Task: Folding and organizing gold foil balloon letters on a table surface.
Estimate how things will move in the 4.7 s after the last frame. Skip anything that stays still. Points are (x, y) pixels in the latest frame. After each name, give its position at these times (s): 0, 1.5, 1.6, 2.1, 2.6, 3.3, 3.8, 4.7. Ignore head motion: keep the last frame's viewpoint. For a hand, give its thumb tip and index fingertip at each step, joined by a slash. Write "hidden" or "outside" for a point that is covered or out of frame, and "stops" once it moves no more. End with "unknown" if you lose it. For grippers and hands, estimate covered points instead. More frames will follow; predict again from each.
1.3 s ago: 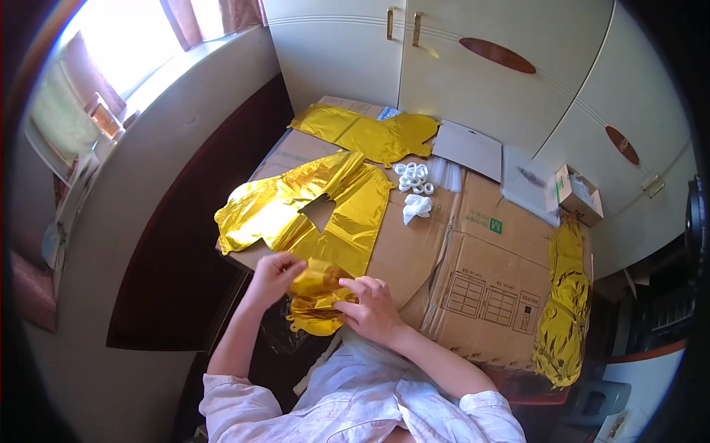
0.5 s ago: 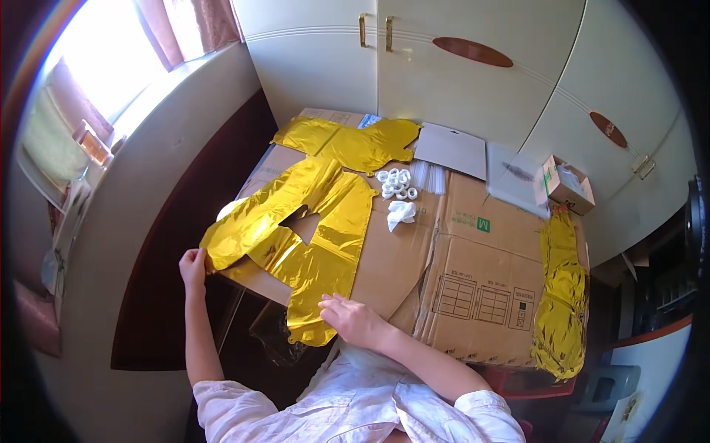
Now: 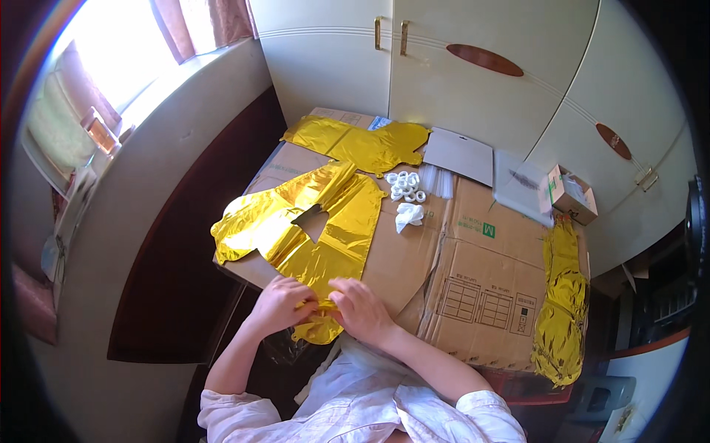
left hand: (313, 309)/(312, 299) (321, 333)/(317, 323) (324, 331)/(320, 323) (317, 323)/(316, 321) (311, 308)/(313, 311) (291, 269)/(290, 271) (272, 205)/(265, 200) (294, 307)/(291, 297)
right hand: (333, 310)/(332, 295) (332, 323)/(340, 312) (333, 323)/(340, 312) (331, 327)/(341, 313) (336, 327)/(323, 308) (341, 326)/(341, 321) (337, 323)/(331, 314) (336, 319)/(336, 314)

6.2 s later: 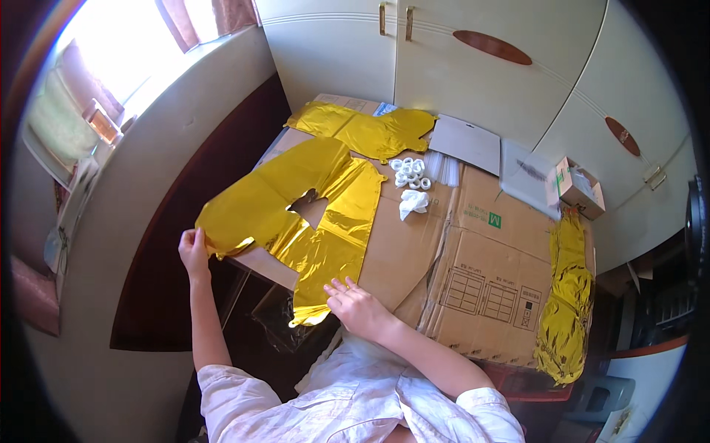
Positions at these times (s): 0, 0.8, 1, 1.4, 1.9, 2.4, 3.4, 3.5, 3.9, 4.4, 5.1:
left hand: (201, 227)/(204, 233) (328, 325)/(325, 312) (325, 318)/(324, 312) (310, 294)/(308, 292) (279, 221)/(276, 219) (197, 228)/(195, 229) (321, 306)/(317, 301) (317, 299)/(313, 297) (317, 289)/(306, 292) (312, 274)/(304, 279) (208, 203)/(207, 212)

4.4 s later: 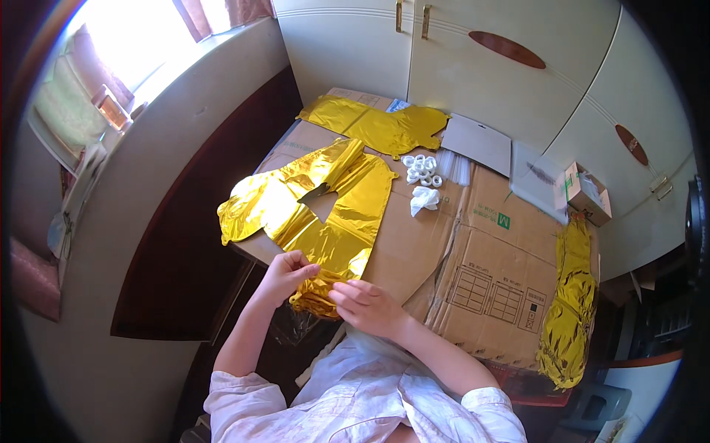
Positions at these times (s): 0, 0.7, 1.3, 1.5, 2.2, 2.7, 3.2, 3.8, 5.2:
stack of gold foil letter A balloons: (314, 224) (315, 221) (311, 219) (311, 220) (322, 209) (324, 211) (322, 213) (313, 216) (313, 213)
left hand: (320, 266)/(311, 272) (216, 192)/(214, 201) (212, 204)/(209, 212) (222, 204)/(218, 213) (376, 190)/(374, 175) (347, 152)/(342, 150) (328, 181)/(316, 168) (314, 285)/(310, 283) (218, 203)/(219, 206)
right hand: (345, 308)/(345, 303) (342, 305)/(339, 299) (341, 302)/(338, 296) (341, 302)/(338, 296) (342, 305)/(334, 294) (341, 305)/(334, 295) (339, 291)/(335, 284) (335, 297)/(335, 251) (352, 227)/(370, 176)

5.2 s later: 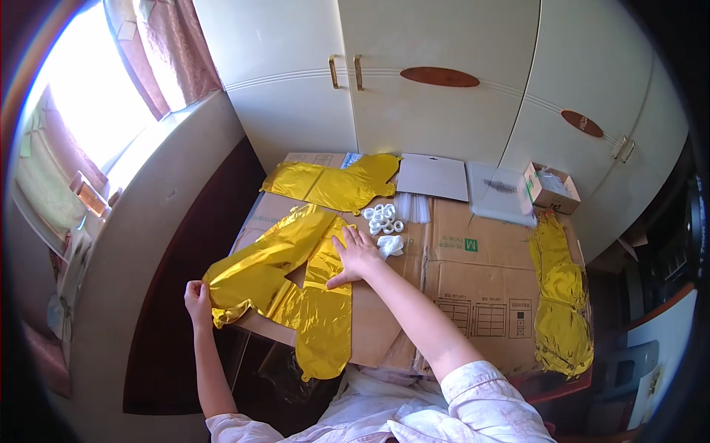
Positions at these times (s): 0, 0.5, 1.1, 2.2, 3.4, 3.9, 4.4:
left hand: (204, 283)/(205, 285) (226, 311)/(217, 304) (322, 367)/(320, 359) (323, 363)/(316, 352) (320, 372)/(328, 365) (328, 369)/(332, 362) (329, 370)/(332, 364)
right hand: (330, 286)/(337, 234) (335, 299)/(327, 266) (344, 359)/(340, 353) (336, 348)/(335, 346) (342, 369)/(338, 363) (335, 357)/(337, 352) (340, 344)/(335, 343)

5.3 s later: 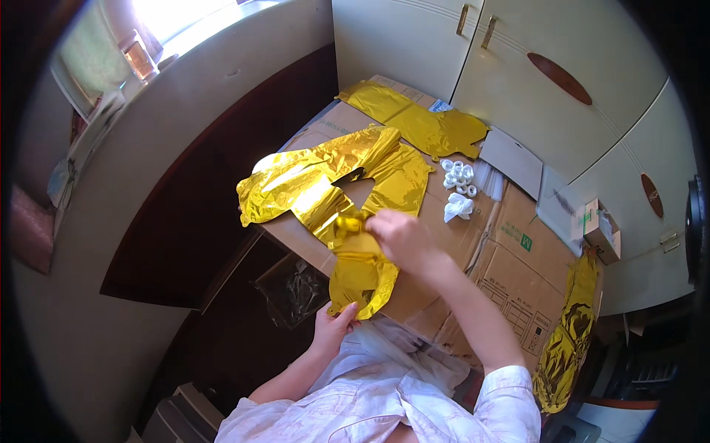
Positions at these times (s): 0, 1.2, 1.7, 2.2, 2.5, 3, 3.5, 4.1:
left hand: (354, 305)/(355, 304) (360, 308)/(359, 303) (345, 301)/(335, 296) (338, 281)/(338, 283) (353, 293)/(361, 295) (352, 295)/(357, 296) (356, 303)/(360, 299) (347, 307)/(339, 313)
right hand: (379, 233)/(373, 229) (379, 290)/(378, 284) (380, 221)/(381, 219) (368, 276)/(378, 271) (367, 285)/(379, 280) (368, 289)/(377, 281) (371, 287)/(374, 282) (379, 249)/(383, 244)

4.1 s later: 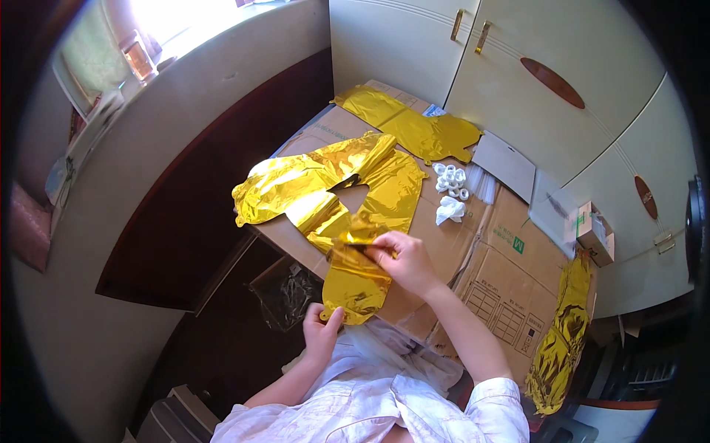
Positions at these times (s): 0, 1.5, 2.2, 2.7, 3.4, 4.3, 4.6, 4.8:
left hand: (340, 308)/(333, 314) (347, 291)/(357, 295) (352, 303)/(353, 302) (348, 320)/(347, 321) (346, 310)/(351, 310) (351, 318)/(353, 320) (349, 331)/(353, 334) (349, 328)/(353, 326)
right hand: (371, 251)/(375, 246) (364, 290)/(368, 285) (367, 278)/(372, 274) (377, 198)/(380, 197) (377, 263)/(377, 256) (371, 272)/(373, 268) (388, 222)/(392, 221) (381, 251)/(381, 243)

